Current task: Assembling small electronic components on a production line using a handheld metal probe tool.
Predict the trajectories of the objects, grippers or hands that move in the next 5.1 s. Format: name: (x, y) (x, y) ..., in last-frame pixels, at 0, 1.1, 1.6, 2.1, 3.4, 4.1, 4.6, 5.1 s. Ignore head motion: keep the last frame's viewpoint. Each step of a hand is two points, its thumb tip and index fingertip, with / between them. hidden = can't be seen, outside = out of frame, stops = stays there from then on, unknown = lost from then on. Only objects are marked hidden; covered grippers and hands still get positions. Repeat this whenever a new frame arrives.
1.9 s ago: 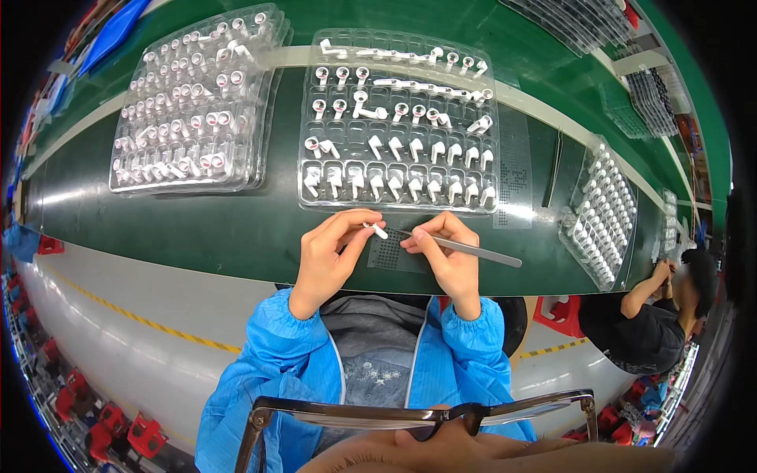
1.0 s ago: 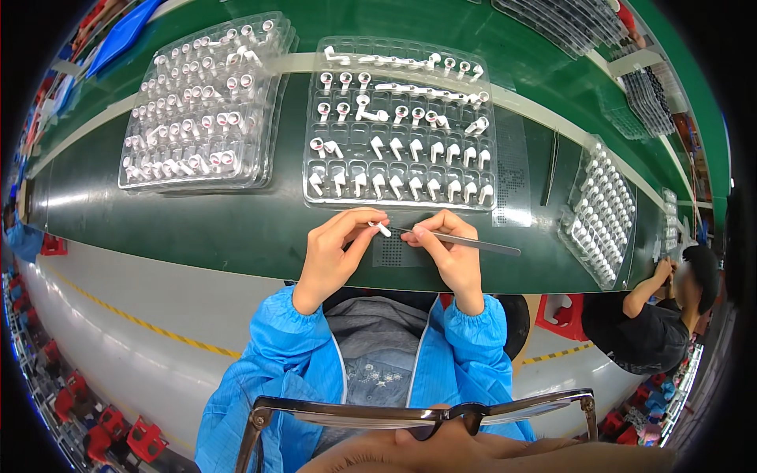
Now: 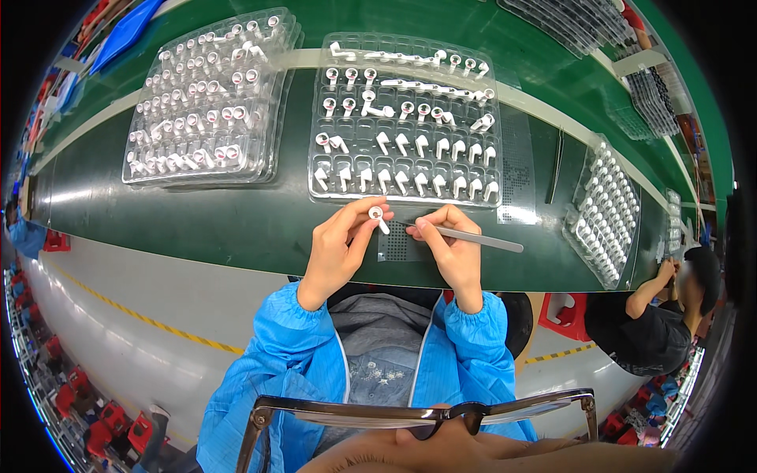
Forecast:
metal tweezers: (466, 236) (465, 231) (477, 181) (478, 173) (521, 153) (496, 180) (491, 189) (491, 192)
white earbud shell: (378, 218) (380, 205) (388, 165) (386, 160) (415, 140) (416, 156) stops
left hand: (371, 220)/(381, 198) (376, 208)/(385, 190) (383, 161)/(390, 148) (384, 158)/(387, 136) (408, 147)/(416, 124) (411, 162)/(414, 138) stops
right hand: (420, 221)/(421, 225) (420, 219)/(421, 223) (432, 172)/(432, 178) (432, 166)/(432, 172) (492, 129)/(489, 137) (455, 165)/(462, 168) (442, 173)/(450, 169) (440, 173)/(448, 169)

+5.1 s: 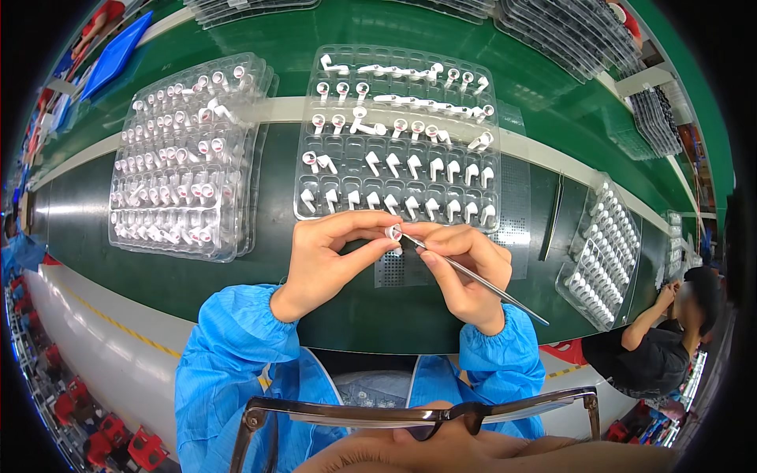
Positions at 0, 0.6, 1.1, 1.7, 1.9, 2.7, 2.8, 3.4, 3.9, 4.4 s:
metal tweezers: (475, 277) (471, 283) (467, 284) (468, 284) (469, 284) (458, 253) stops
right hand: (421, 255)/(430, 252) (422, 254)/(430, 255) (414, 256)/(427, 253) (415, 258)/(427, 252) (416, 257)/(427, 253) (412, 247)/(416, 248) stops

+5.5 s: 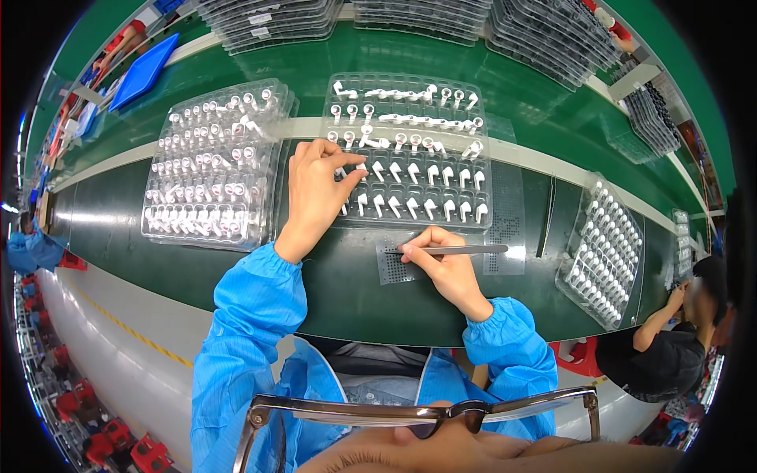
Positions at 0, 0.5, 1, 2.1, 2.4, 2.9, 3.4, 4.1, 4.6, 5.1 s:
metal tweezers: hidden hidden (452, 249) (474, 260) (473, 264) (472, 265) stops
left hand: (359, 173)/(359, 156) (333, 174)/(345, 166) (345, 175)/(353, 165) (393, 239)/(401, 217) (397, 242)/(406, 217) (395, 240)/(403, 214) (397, 245)/(406, 220) stops

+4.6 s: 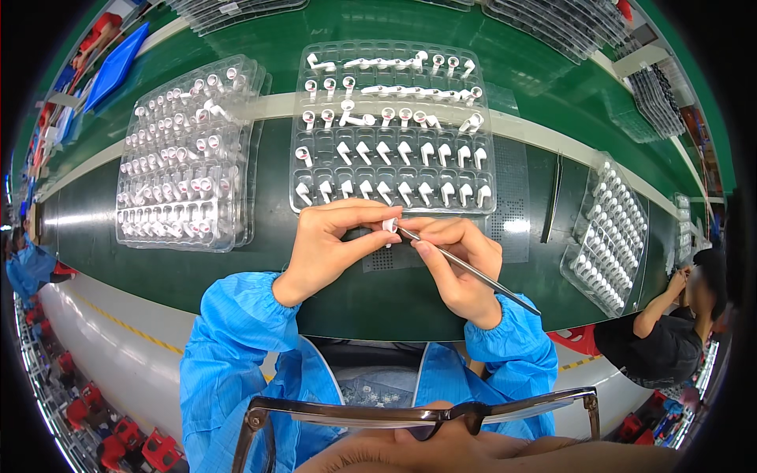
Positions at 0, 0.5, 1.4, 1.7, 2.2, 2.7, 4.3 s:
metal tweezers: (470, 268) (472, 265) (469, 252) (455, 255) (452, 254) (452, 238) hidden
white earbud shell: (390, 228) (390, 227) (321, 155) (319, 153) (326, 152) stops
left hand: (389, 237)/(397, 210) (388, 235)/(396, 209) (322, 156)/(317, 146) (320, 153)/(317, 144) (321, 154)/(324, 132) (309, 154)/(311, 133) (334, 153)/(368, 139)
right hand: (418, 246)/(422, 240) (420, 244)/(425, 240) (420, 233)/(426, 232) (408, 240)/(412, 238) (405, 242)/(409, 237) (404, 232)/(409, 233) unknown

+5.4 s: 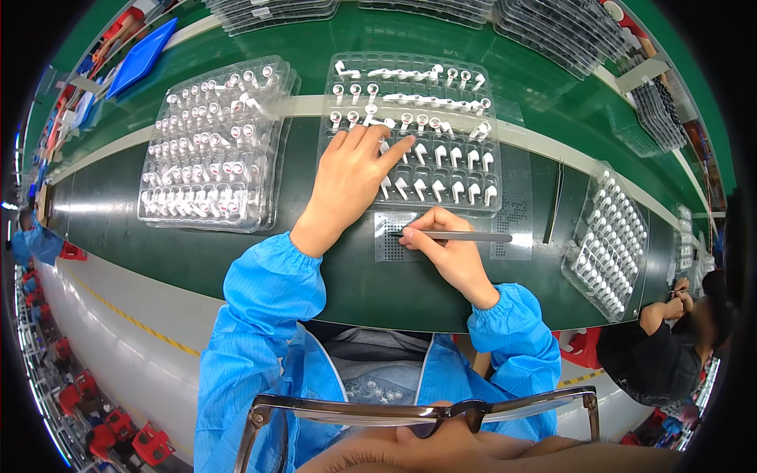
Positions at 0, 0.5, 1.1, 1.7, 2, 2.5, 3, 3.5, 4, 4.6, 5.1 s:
white earbud shell: hidden hidden hidden (355, 180) (377, 200) (379, 207) (383, 213) (383, 213) (382, 208) (383, 211) (385, 214)
left hand: (378, 153)/(411, 141) (390, 156)/(419, 145) (390, 149)/(420, 132) (350, 178)/(366, 159) (374, 203)/(378, 184) (379, 208)/(388, 196) (384, 213)/(392, 202) stops

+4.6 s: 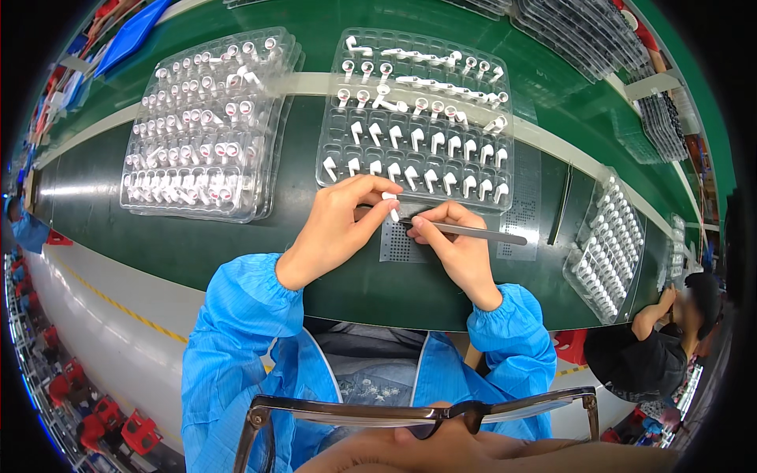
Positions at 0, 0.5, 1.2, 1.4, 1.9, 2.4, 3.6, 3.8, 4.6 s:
metal tweezers: (466, 231) (467, 229) (467, 228) (468, 227) (467, 227) (467, 229) (467, 228) (473, 229) (480, 252)
white earbud shell: (390, 202) (392, 206) (394, 206) (393, 206) (393, 206) (393, 201) (392, 204) (392, 199) (403, 220)
left hand: (388, 203)/(394, 191) (392, 204)/(401, 193) (393, 205)/(403, 195) (393, 205)/(403, 195) (394, 206)/(402, 194) (391, 203)/(397, 183) (391, 206)/(398, 190) (391, 204)/(393, 183) (397, 226)/(399, 202)

